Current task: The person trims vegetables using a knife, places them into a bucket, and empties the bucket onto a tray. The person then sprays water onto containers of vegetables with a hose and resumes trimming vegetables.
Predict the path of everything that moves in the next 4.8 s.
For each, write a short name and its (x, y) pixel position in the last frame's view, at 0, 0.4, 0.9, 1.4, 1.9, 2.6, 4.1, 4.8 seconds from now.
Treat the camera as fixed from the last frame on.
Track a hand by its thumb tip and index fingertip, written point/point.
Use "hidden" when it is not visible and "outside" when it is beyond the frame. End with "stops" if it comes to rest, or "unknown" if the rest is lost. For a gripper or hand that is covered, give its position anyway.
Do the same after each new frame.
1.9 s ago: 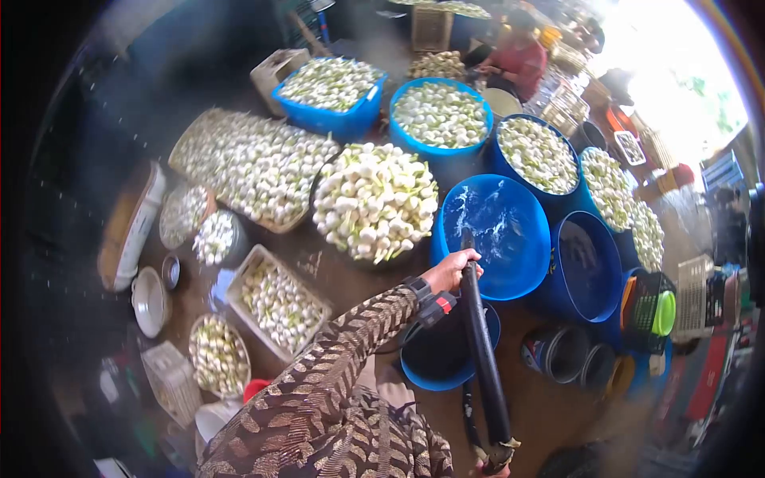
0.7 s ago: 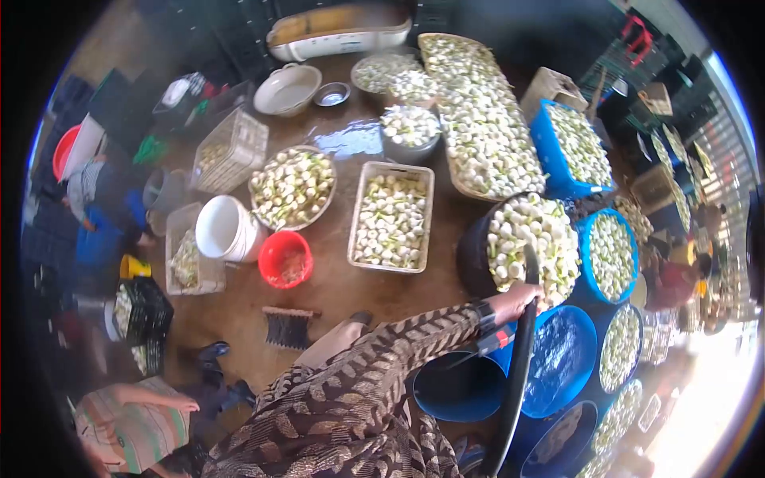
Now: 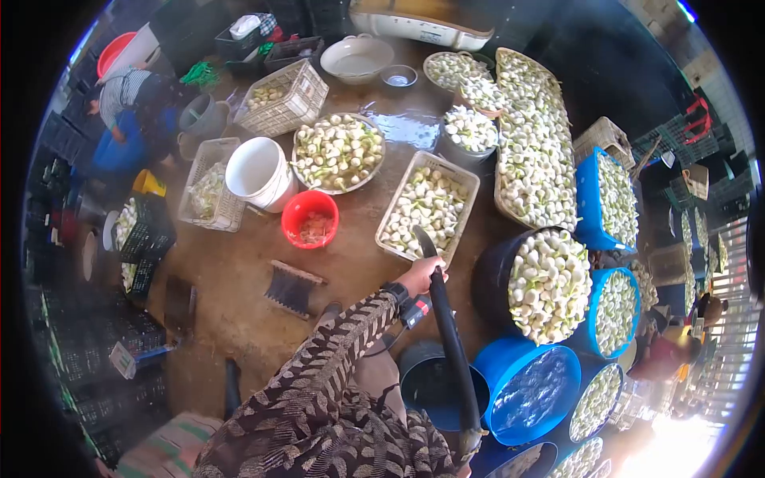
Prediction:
black water hose: (453, 347) (432, 314) (344, 250) (326, 204) (326, 200) (243, 146) (296, 86) (302, 83)
left hand: (442, 258)/(439, 261) (443, 229)/(440, 235) (338, 166)/(336, 171) (315, 145)/(315, 150) (311, 139)/(308, 144) (236, 90)/(237, 93) (294, 34)/(293, 36) (303, 35)/(302, 36)
right hand: (447, 452)/(459, 446) (412, 434)/(428, 428) (357, 397)/(379, 392) (353, 328)/(372, 322) (365, 334)/(379, 331) (271, 273)/(278, 268) (314, 213)/(321, 211) (306, 201)/(315, 201)

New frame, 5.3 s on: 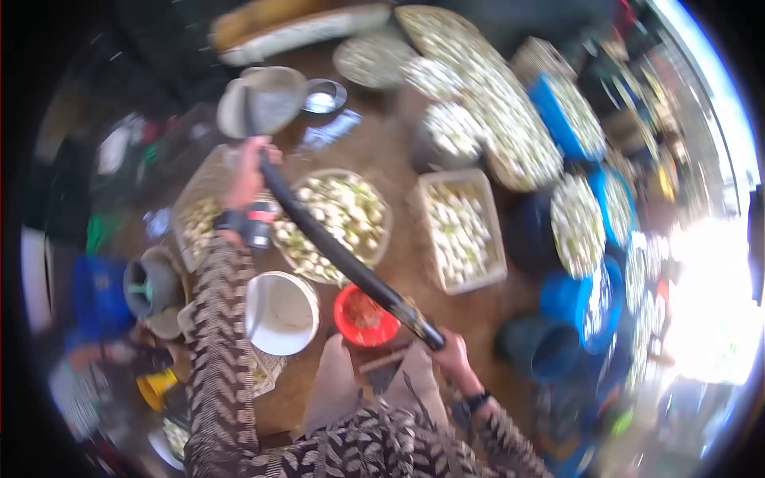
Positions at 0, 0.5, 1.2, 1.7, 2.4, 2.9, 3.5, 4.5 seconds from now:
black water hose: (329, 249) (367, 284) (412, 342) (415, 353) (433, 375) (515, 432) (403, 463) (300, 475)
left hand: (263, 134)/(263, 144) (306, 202)/(309, 207) (355, 270)/(359, 273) (358, 290)/(361, 292) (395, 355)/(396, 357) (474, 422)/(476, 422) (341, 477)/(342, 472) outside
right hand: (428, 346)/(434, 335) (467, 388)/(473, 377) (495, 419)/(500, 408) (501, 435)/(508, 425) (498, 468)/(504, 462) outside outside outside

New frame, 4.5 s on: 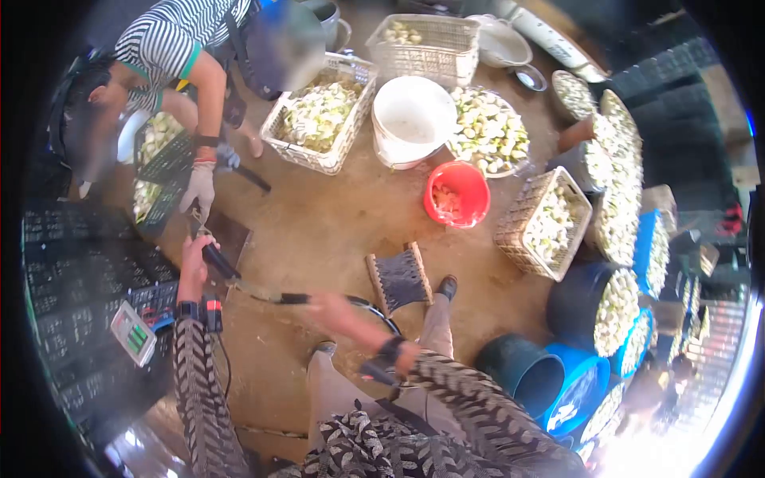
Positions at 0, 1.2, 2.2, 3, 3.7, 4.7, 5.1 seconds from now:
black water hose: (219, 261) (297, 217) stops
garlic bulb with green stem: hidden hidden (475, 164) (492, 167) (475, 183) (471, 183) (481, 188)
left hand: (208, 234)/(204, 228) (421, 214)/(415, 216) (427, 250)/(426, 248) (493, 155)/(494, 164) (475, 176)/(472, 180) (468, 179)/(474, 175) (482, 184)/(484, 183)
right hand: (307, 310)/(312, 302) (522, 311)/(520, 314) (478, 167)/(478, 168) (498, 168)/(500, 169) (474, 188)/(474, 187) (477, 184)/(475, 187) (485, 187)/(482, 187)

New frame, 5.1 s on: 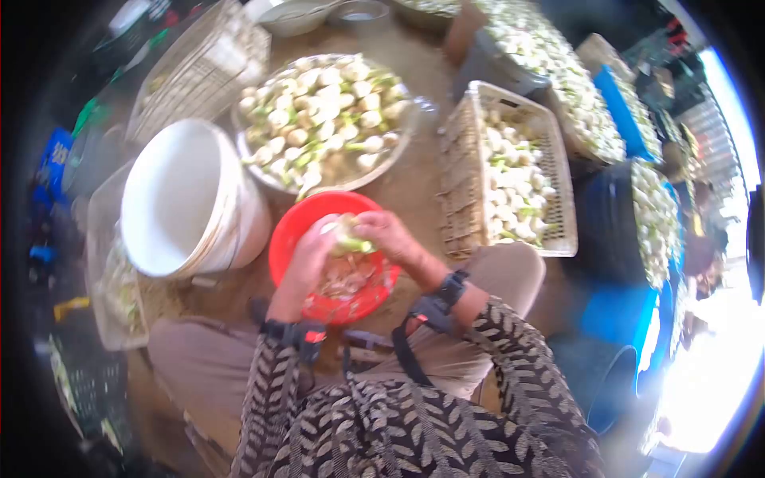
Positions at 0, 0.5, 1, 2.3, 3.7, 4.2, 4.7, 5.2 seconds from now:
white plastic bucket: (195, 201) (195, 201) (195, 201) (182, 173) stops
garlic bulb with green stem: (347, 234) (304, 226) (323, 239) hidden hidden hidden hidden hidden
garlic bulb with green stem: hidden hidden hidden (357, 163) (344, 233) (316, 227) (316, 224) (362, 201)
left hand: (337, 229)/(346, 217) (286, 226)/(300, 210) (327, 251)/(323, 215) (196, 185)/(183, 171) (333, 227)/(345, 215) (300, 228)/(309, 211) (322, 230)/(313, 203) (348, 222)/(344, 196)
right hand: (353, 225)/(347, 228) (360, 249)/(369, 240) (337, 223)/(341, 226) (360, 157)/(363, 160) (350, 224)/(339, 219) (333, 222)/(333, 228) (337, 222)/(346, 229) (366, 199)/(374, 198)

